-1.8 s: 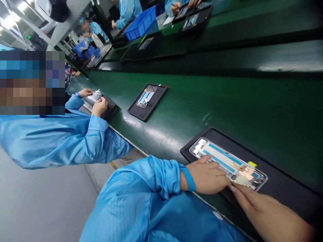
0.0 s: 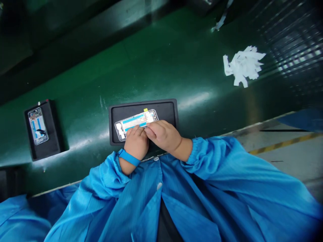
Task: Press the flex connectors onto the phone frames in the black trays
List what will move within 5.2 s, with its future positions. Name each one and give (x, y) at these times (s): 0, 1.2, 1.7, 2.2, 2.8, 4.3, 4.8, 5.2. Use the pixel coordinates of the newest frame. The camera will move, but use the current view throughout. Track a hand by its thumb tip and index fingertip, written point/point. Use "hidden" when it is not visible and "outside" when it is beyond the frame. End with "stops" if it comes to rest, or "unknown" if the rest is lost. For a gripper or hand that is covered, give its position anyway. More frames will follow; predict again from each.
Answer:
black tray with phone frame: hidden hidden hidden (158, 10) (158, 10) (186, 80) stops
beige pointed pressing tool: hidden hidden hidden (157, 126) (160, 121) hidden (175, 118) (155, 117)
left hand: (147, 135)/(148, 133) (150, 137)/(151, 140) (149, 125)/(149, 119) (145, 125)/(144, 125) (143, 126)/(142, 119) (113, 129)/(115, 123) (143, 125)/(142, 124) (144, 125)/(145, 121)
right hand: (146, 132)/(146, 133) (153, 132)/(152, 133) unknown

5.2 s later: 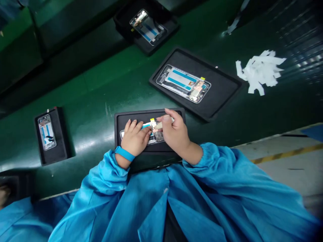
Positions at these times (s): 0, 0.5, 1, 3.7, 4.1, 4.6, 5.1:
black tray with phone frame: (150, 130) (150, 130) (150, 130) hidden hidden (45, 139) (45, 139)
black tray with phone frame: (148, 26) (148, 26) (148, 26) (148, 26) (97, 50) (94, 85) (141, 140)
right hand: (163, 116)/(162, 110) (164, 119)/(163, 113) (159, 125)/(156, 119) (127, 89)/(129, 89) (111, 80)/(110, 72) (104, 112)/(106, 112) (148, 157)/(146, 146)

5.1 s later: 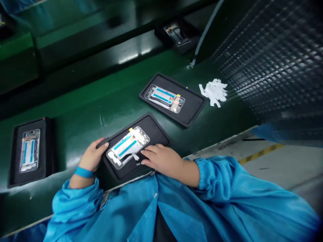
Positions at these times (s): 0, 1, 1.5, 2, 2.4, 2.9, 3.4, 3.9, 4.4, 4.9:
beige pointed pressing tool: hidden hidden hidden hidden (168, 153) (157, 134) (154, 135) (152, 134) (151, 133) (149, 132)
left hand: (107, 144)/(104, 139) (138, 159)/(136, 150) (147, 150)/(148, 148) (145, 144)/(146, 143) (147, 147)/(147, 144) (146, 141)/(146, 141) (147, 143)/(146, 142) (147, 145)/(146, 142) (131, 130)/(129, 125) (135, 136)/(135, 134)
right hand: (141, 162)/(139, 152) (142, 146)/(137, 142) (148, 145)/(145, 137) unknown

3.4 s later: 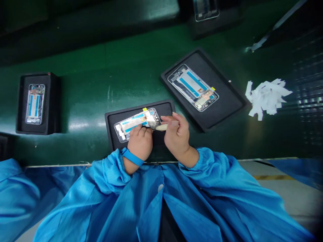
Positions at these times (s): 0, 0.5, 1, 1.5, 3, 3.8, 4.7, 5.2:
beige pointed pressing tool: (163, 127) (161, 125) (159, 124) (158, 122) (150, 112) hidden (152, 115) (149, 115)
left hand: (151, 132)/(151, 131) (150, 133)/(151, 130) (138, 113)/(137, 106) (141, 120)/(141, 119) (143, 120)/(144, 116) stops
right hand: (170, 123)/(169, 113) (151, 127)/(148, 126) (167, 111)/(164, 108) (165, 106)/(162, 105) (158, 99)/(155, 98) (145, 112)/(142, 109) (160, 104)/(158, 100) (154, 110)/(152, 103)

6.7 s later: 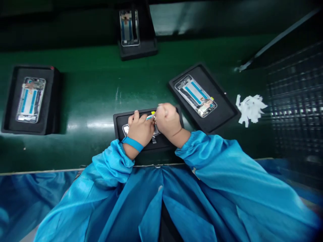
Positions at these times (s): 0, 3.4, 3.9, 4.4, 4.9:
black tray with phone frame: (134, 29) (142, 125) (142, 127) (139, 123) (139, 123)
left hand: (151, 123)/(152, 120) (107, 125)/(105, 132) (134, 142)/(137, 134) (144, 140)/(146, 135) (150, 131)/(150, 130)
right hand: (159, 106)/(155, 108) (185, 114)/(180, 113) (145, 151)/(142, 139) (151, 138)/(151, 144) (174, 111)/(170, 116)

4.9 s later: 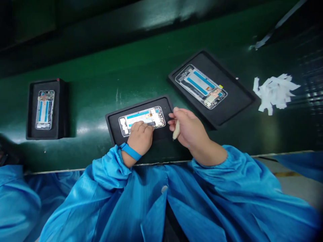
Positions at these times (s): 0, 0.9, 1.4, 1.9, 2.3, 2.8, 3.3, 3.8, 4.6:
black tray with phone frame: (142, 124) (142, 124) (142, 124) (142, 124) (142, 124) (142, 124) (142, 124) (142, 124) (137, 127)
beige pointed pressing tool: (177, 130) (162, 125) (164, 121) (162, 118) (158, 110) (155, 110) (156, 110) (156, 109) hidden
left hand: (152, 129)/(153, 128) (152, 129)/(153, 128) (149, 116)/(148, 110) (147, 117)/(146, 116) (148, 117)/(149, 113) (149, 118)/(150, 114) (143, 116)/(146, 113) (145, 113)/(143, 105) (111, 133)/(112, 126)
right hand: (174, 107)/(171, 113) (167, 121)/(164, 119) (173, 108)/(168, 107) (170, 100)/(165, 102) (166, 99)/(162, 95) (161, 104)/(156, 99) (160, 95)/(156, 97) (163, 93)/(160, 93) (178, 114)/(175, 115)

